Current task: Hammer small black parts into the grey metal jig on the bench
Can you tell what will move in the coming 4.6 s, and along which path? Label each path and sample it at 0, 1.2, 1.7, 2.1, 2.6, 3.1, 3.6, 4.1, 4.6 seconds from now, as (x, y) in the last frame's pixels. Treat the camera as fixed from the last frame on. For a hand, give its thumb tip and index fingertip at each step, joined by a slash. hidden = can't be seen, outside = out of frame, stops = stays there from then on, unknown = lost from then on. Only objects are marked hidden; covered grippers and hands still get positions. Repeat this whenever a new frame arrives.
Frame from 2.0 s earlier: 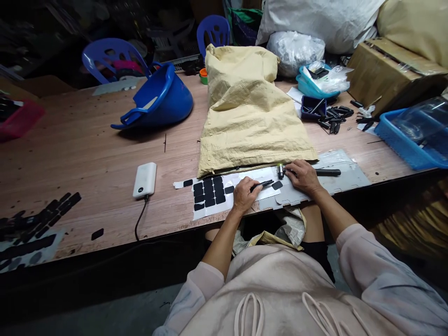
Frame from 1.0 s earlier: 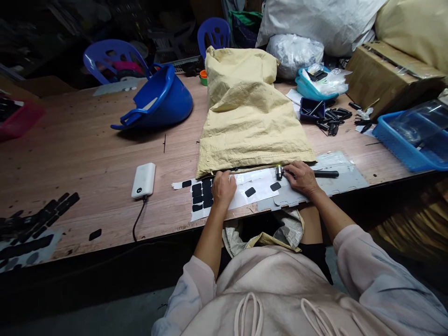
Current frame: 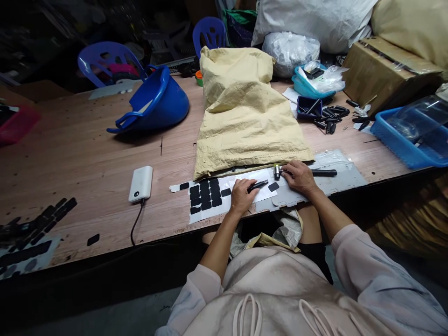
small hammer with black handle: (306, 173) (291, 184) (302, 176) stops
slim black plastic part: (258, 186) (258, 185) (259, 186) (259, 186) (269, 228) hidden hidden hidden hidden
slim black plastic part: hidden hidden hidden hidden hidden hidden hidden (241, 186) (253, 188)
left hand: (255, 188)/(257, 183) (258, 187)/(258, 184) (257, 189)/(257, 185) (255, 190)/(256, 185) (264, 228)/(266, 225) (257, 209)/(258, 211) (235, 164)/(233, 166) (241, 191)/(241, 187) (254, 190)/(254, 186)
right hand: (283, 172)/(280, 171) (267, 182)/(260, 179) (278, 171)/(274, 169) stops

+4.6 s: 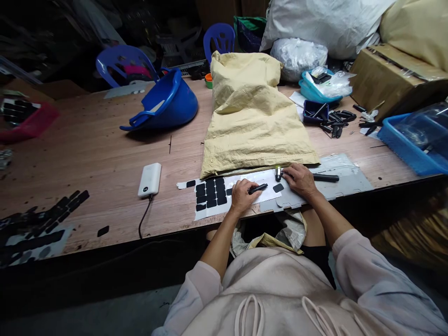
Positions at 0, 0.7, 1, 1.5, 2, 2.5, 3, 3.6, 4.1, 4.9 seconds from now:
small hammer with black handle: (307, 176) (292, 189) (297, 189) (308, 178) (307, 178) (308, 178) (307, 178) (307, 179) (308, 178) (299, 185)
slim black plastic part: (258, 189) (257, 187) (260, 187) (260, 186) (268, 204) hidden hidden hidden hidden hidden
left hand: (259, 191)/(259, 187) (262, 188)/(261, 185) (261, 189)/(262, 185) (260, 188)/(260, 185) (267, 207)/(269, 204) (268, 224)/(270, 222) (240, 165)/(241, 162) (245, 160)/(241, 161) (256, 189)/(257, 186) (261, 189)/(260, 185)
right hand: (284, 174)/(282, 172) (268, 187)/(262, 183) (273, 185)/(267, 181) (283, 175)/(282, 174) (283, 175)/(282, 174) (283, 175)/(282, 174) (283, 176)/(282, 174) (283, 176)/(281, 174) (283, 176)/(282, 174) (278, 180)/(270, 174)

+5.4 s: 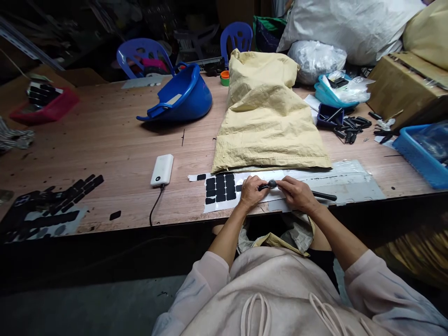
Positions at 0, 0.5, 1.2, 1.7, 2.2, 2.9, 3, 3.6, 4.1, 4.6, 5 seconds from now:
small hammer with black handle: (302, 190) (311, 187) (317, 184) (316, 183) (315, 183) (316, 183) (316, 183) (314, 185) (301, 194) (312, 191) (316, 181)
slim black plastic part: hidden hidden hidden hidden hidden (255, 166) (260, 174) (267, 188) (264, 188) (268, 187) (268, 187)
left hand: (269, 188)/(269, 185) (267, 188)/(268, 185) (267, 188)/(268, 187) (263, 231)/(263, 228) (253, 170)/(255, 165) (257, 170)/(256, 169) (260, 179)/(260, 177) (268, 190)/(268, 187) stops
right hand: (280, 186)/(272, 182) (289, 180)/(282, 176) (293, 177)/(290, 176) (292, 178)/(290, 175) (293, 178)/(290, 175) (293, 178)/(290, 176) (293, 178)/(290, 176) (292, 177)/(286, 173) (279, 189)/(270, 184) (288, 183)/(282, 179) (292, 177)/(289, 175)

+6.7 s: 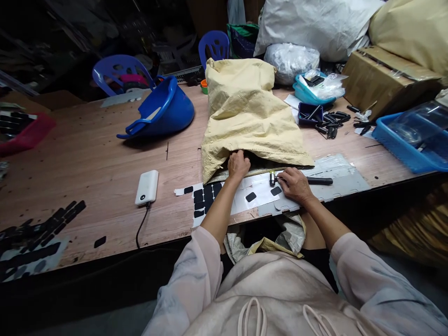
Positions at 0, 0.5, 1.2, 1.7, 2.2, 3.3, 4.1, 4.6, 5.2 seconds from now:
small hammer with black handle: (302, 180) (301, 180) (301, 180) (290, 189) (289, 191) (300, 179) stops
left hand: (244, 159)/(245, 157) (246, 169)/(248, 166) (256, 193)/(254, 189) (261, 195)/(257, 189) (261, 192)/(258, 190) (259, 195)/(257, 193) (257, 192)/(260, 195) (247, 160)/(247, 162) (244, 183)/(244, 180)
right hand: (279, 179)/(277, 178) (279, 179)/(277, 178) (281, 176)/(281, 176) (267, 186)/(264, 183) (267, 188)/(261, 185) (279, 178)/(278, 177) stops

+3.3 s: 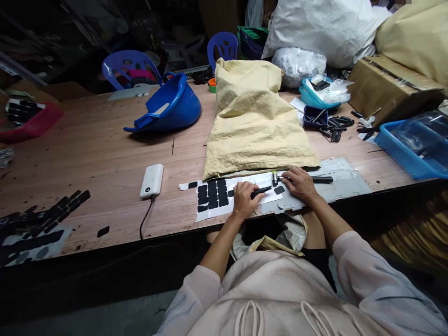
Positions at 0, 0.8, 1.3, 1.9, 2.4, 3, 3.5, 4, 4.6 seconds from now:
small hammer with black handle: (303, 179) (303, 179) (302, 180) (302, 180) (304, 179) (291, 192) (298, 192) (304, 178) (303, 179)
slim black plastic part: hidden hidden hidden (248, 177) (261, 189) (257, 189) (261, 189) (262, 191) (280, 232)
left hand: (262, 193)/(259, 192) (260, 190)/(263, 193) (251, 158)/(251, 160) (248, 181)/(248, 178) (261, 194)/(259, 189) (263, 192)/(261, 190) (263, 192)/(262, 189) (260, 196)/(261, 189) (276, 232)/(278, 228)
right hand: (282, 178)/(281, 177) (282, 178)/(281, 177) (282, 179)/(282, 178) (282, 179)/(281, 178) (284, 177)/(282, 176) (270, 190)/(263, 186) (277, 187)/(271, 183) (283, 177)/(281, 176) (283, 177)/(281, 176)

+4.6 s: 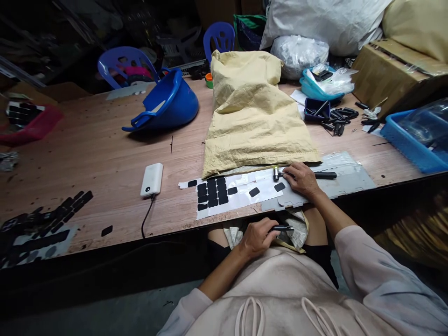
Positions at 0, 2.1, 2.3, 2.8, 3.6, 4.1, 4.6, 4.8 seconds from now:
small hammer with black handle: (305, 175) (305, 175) (305, 175) (305, 175) (298, 188) (291, 194) (301, 190) (306, 181)
right hand: (284, 173)/(283, 172) (283, 175)/(282, 173) (284, 175)/(283, 173) (284, 174)/(283, 172) (281, 185)/(275, 181) (272, 192)/(263, 189) (281, 185)/(274, 182) (284, 179)/(280, 177)

